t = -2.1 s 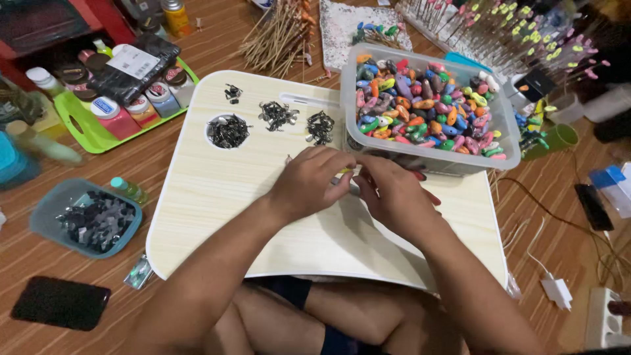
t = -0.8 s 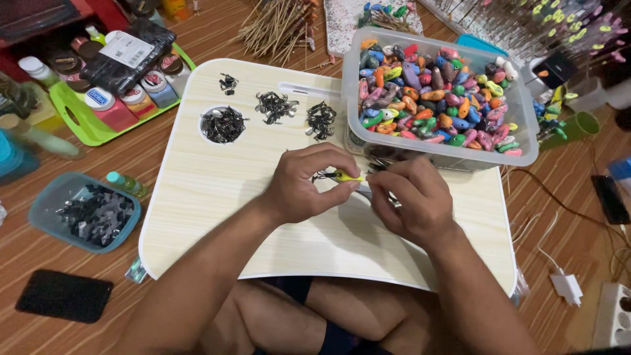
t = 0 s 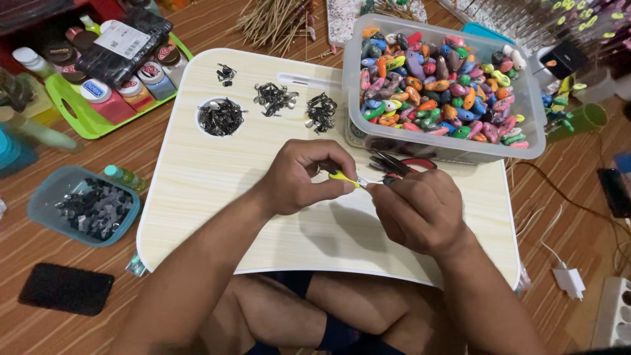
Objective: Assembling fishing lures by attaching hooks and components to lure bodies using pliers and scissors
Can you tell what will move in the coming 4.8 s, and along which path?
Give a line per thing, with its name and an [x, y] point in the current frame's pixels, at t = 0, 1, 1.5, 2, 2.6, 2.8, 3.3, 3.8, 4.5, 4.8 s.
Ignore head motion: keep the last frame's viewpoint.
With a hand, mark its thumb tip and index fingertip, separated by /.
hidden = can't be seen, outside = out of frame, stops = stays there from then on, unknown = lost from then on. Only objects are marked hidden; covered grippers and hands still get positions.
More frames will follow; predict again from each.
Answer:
yellow lure body with hook: [343, 178] [374, 156] [373, 160] [372, 162] [373, 157] [373, 159] [367, 170] [368, 165] [360, 172] [364, 168]
left hand: [353, 189]/[350, 178] [355, 152]/[355, 144] [359, 159]/[366, 154] [359, 162]/[364, 154] [359, 166]/[360, 151] [360, 164]/[366, 142] [366, 168]/[368, 160] [367, 163]/[365, 162] [359, 163]/[367, 160] [363, 175]/[342, 164]
right hand: [385, 185]/[377, 193] [387, 158]/[383, 145] [381, 161]/[377, 149] [381, 161]/[377, 150] [395, 153]/[392, 150] [384, 156]/[381, 149] [374, 165]/[374, 159] [380, 161]/[380, 158] [381, 161]/[382, 155] [380, 162]/[375, 150]

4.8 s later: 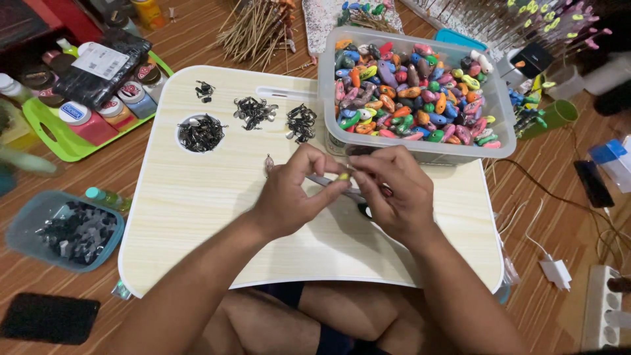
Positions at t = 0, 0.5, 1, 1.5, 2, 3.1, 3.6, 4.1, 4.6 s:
yellow lure body with hook: [343, 177] [325, 154] [334, 163] [341, 180] [341, 180] [347, 178] stops
left hand: [342, 185]/[321, 175] [324, 154]/[298, 151] [341, 173]/[312, 165] [338, 174]/[342, 164] [336, 171]/[339, 169] [344, 188]/[349, 167] [336, 182]/[345, 159] [337, 183]/[345, 164] [337, 184]/[343, 165]
right hand: [356, 171]/[351, 160] [348, 187]/[346, 176] [345, 180]/[347, 177] [354, 182]/[354, 173] [350, 189]/[352, 174] [363, 189]/[369, 168] [358, 196]/[370, 178] [357, 200]/[373, 184] [355, 203]/[376, 185]

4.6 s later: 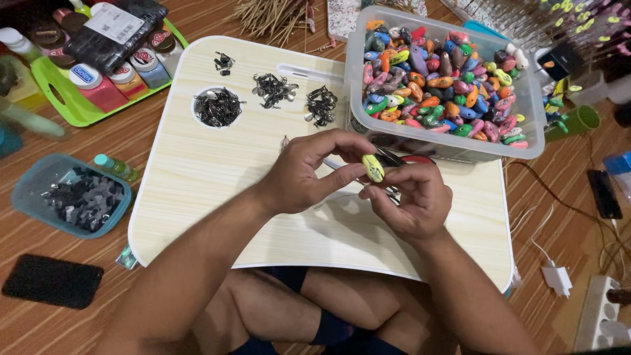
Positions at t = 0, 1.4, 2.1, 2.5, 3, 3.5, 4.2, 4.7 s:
yellow lure body with hook: [373, 168] [357, 156] [357, 159] [359, 195] [345, 214] [367, 174] [358, 135] [361, 152]
red-handled needle-nose pliers: [392, 162] hidden [409, 175] [411, 170] [413, 185] [401, 205] [392, 164] [395, 170]
left hand: [362, 170]/[370, 151] [362, 176]/[363, 139] [360, 170]/[368, 145] [363, 212]/[366, 177] [349, 233]/[345, 187] [372, 194]/[376, 154] [360, 159]/[367, 135] [361, 176]/[368, 154]
right hand: [373, 192]/[398, 175] [365, 182]/[380, 165] [413, 198]/[415, 172] [414, 194]/[423, 162] [421, 203]/[429, 193] [378, 202]/[374, 200] [380, 171]/[366, 157] [388, 174]/[370, 161]

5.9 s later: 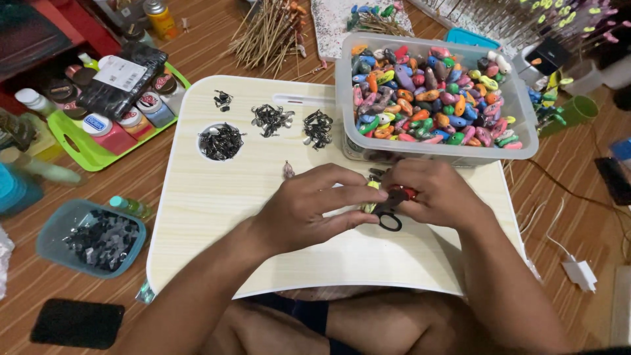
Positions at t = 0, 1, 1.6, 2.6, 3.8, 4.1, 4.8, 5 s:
yellow lure body with hook: [371, 195] [352, 165] [347, 174] [347, 175] [345, 163] [349, 170] [357, 174] [356, 173]
red-handled needle-nose pliers: [400, 195] [406, 186] [394, 190] [388, 188] [380, 180] [382, 178] [392, 170] [392, 170]
left hand: [373, 217]/[381, 196] [357, 187]/[363, 157] [357, 191]/[354, 174] [354, 188]/[353, 175] [344, 175]/[344, 149] [347, 180]/[352, 157] [356, 184]/[364, 162] [354, 178]/[364, 162]
right hand: [384, 196]/[387, 192] [416, 198]/[399, 176] [405, 200]/[391, 186] [394, 182]/[401, 179] [389, 197]/[393, 170] [388, 195]/[396, 170] [374, 188]/[376, 169] [373, 186]/[375, 169]

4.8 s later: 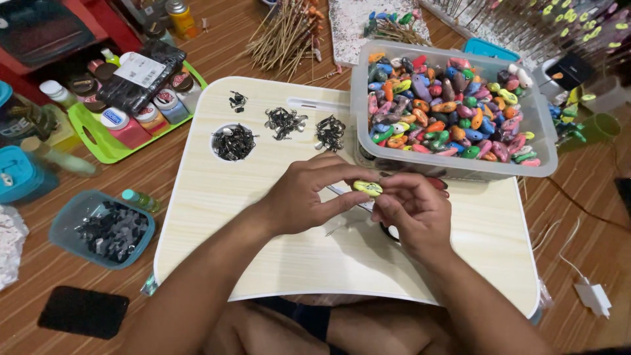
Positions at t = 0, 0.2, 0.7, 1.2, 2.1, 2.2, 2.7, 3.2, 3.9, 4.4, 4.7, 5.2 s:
left hand: [366, 199]/[375, 177] [364, 192]/[375, 176] [365, 193]/[374, 177] [363, 195]/[374, 178] [351, 191]/[363, 174] [350, 191]/[362, 174] [353, 204]/[362, 177] [354, 206]/[363, 186] [361, 205]/[357, 186] [362, 202]/[359, 182] [362, 203]/[360, 182] [357, 189]/[370, 174]
right hand: [383, 201]/[386, 182] [382, 199]/[385, 182] [382, 201]/[388, 186] [378, 202]/[386, 185] [368, 213]/[387, 200] [364, 216]/[384, 202] [369, 214]/[388, 199] [375, 211]/[386, 193] [368, 206]/[372, 192] [371, 205]/[381, 187] [373, 204]/[384, 184] [367, 211]/[389, 199]

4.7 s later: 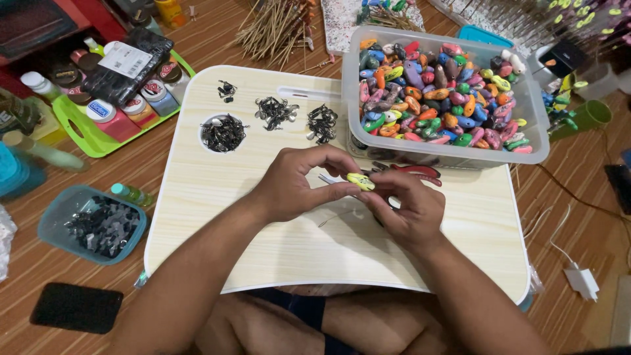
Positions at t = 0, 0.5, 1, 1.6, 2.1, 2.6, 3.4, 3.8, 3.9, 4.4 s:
yellow lure body with hook: [361, 181] [362, 181] [357, 177] [344, 159] [343, 160] [346, 171] [356, 182] stops
red-handled needle-nose pliers: [402, 174] [402, 174] [402, 174] [402, 174] [382, 179] [385, 175] [408, 194] stops
left hand: [355, 192]/[353, 170] [349, 178]/[363, 162] [356, 205]/[359, 159] [349, 181]/[347, 136] [348, 179]/[351, 142] [349, 185]/[358, 157] [357, 201]/[365, 183] stops
right hand: [367, 193]/[377, 173] [361, 200]/[382, 188] [359, 197]/[381, 185] [359, 191]/[378, 180] [375, 193]/[382, 171] [400, 198]/[407, 175] [421, 204]/[419, 194] [420, 207]/[416, 194] [419, 208]/[414, 192] [420, 201]/[418, 190]

